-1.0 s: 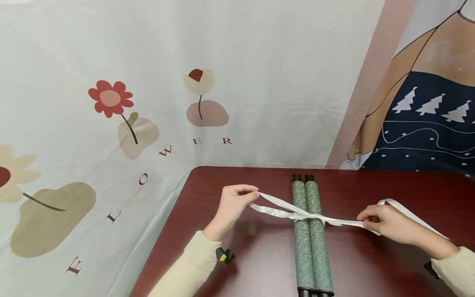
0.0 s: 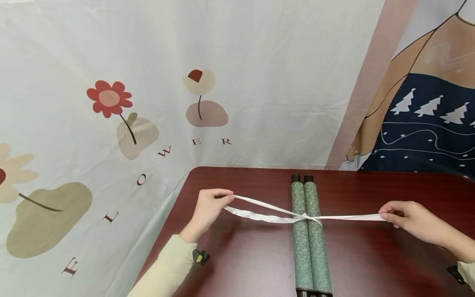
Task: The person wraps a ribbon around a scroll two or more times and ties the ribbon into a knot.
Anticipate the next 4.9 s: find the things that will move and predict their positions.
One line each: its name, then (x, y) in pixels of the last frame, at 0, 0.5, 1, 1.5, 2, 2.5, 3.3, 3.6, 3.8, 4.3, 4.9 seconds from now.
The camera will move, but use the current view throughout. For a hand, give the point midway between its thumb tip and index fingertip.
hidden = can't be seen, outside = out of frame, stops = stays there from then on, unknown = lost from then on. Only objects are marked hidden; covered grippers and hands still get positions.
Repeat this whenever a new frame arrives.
left hand: (227, 196) (214, 201) (209, 214) (208, 215) (212, 212) (252, 207) (277, 233) (279, 236) (280, 228) (282, 205) (289, 202)

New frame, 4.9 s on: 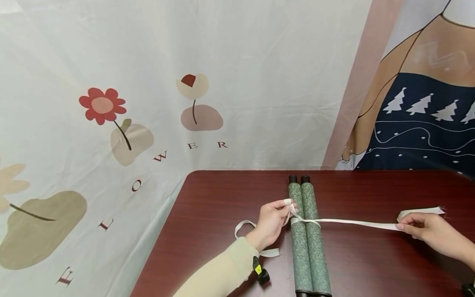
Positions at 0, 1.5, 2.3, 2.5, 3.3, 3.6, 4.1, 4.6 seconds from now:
right hand: (390, 228) (421, 212) (397, 196) (386, 189) (317, 186) (297, 191) (284, 202) (291, 196)

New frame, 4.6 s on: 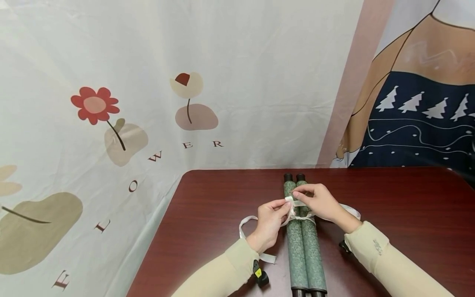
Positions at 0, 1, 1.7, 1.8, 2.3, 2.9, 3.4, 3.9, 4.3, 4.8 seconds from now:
left hand: (285, 202) (273, 199) (279, 211) (277, 211) (273, 215) (304, 233) (324, 242) (322, 249) (287, 216) (293, 210)
right hand: (286, 194) (284, 200) (286, 199) (286, 199) (285, 198) (286, 198) (285, 201) stops

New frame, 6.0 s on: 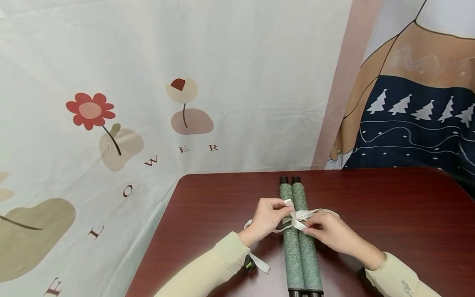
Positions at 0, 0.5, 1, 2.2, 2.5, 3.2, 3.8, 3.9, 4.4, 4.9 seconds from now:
left hand: (286, 210) (285, 209) (284, 208) (280, 208) (279, 208) (283, 209) (284, 212) (284, 212) (283, 214) (292, 232)
right hand: (299, 232) (339, 238) (368, 236) (417, 240) (422, 243) (345, 224) (306, 230) (306, 230) (312, 231) unknown

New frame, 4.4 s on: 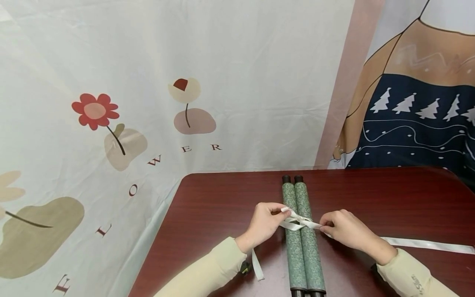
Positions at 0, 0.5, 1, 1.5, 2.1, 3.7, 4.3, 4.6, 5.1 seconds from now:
left hand: (286, 213) (295, 232) (298, 244) (297, 249) (291, 257) (290, 225) (290, 217) (291, 215) (295, 215)

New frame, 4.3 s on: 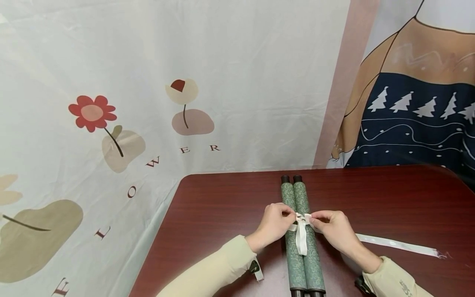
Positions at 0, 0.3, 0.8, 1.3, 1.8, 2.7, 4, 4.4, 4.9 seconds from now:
left hand: (289, 217) (290, 215) (294, 215) (297, 224) (295, 230) (295, 231) (290, 252) (284, 252) (279, 252)
right hand: (303, 220) (300, 220) (296, 220) (299, 221) (298, 214) (290, 221) (295, 213) (301, 208) (308, 204)

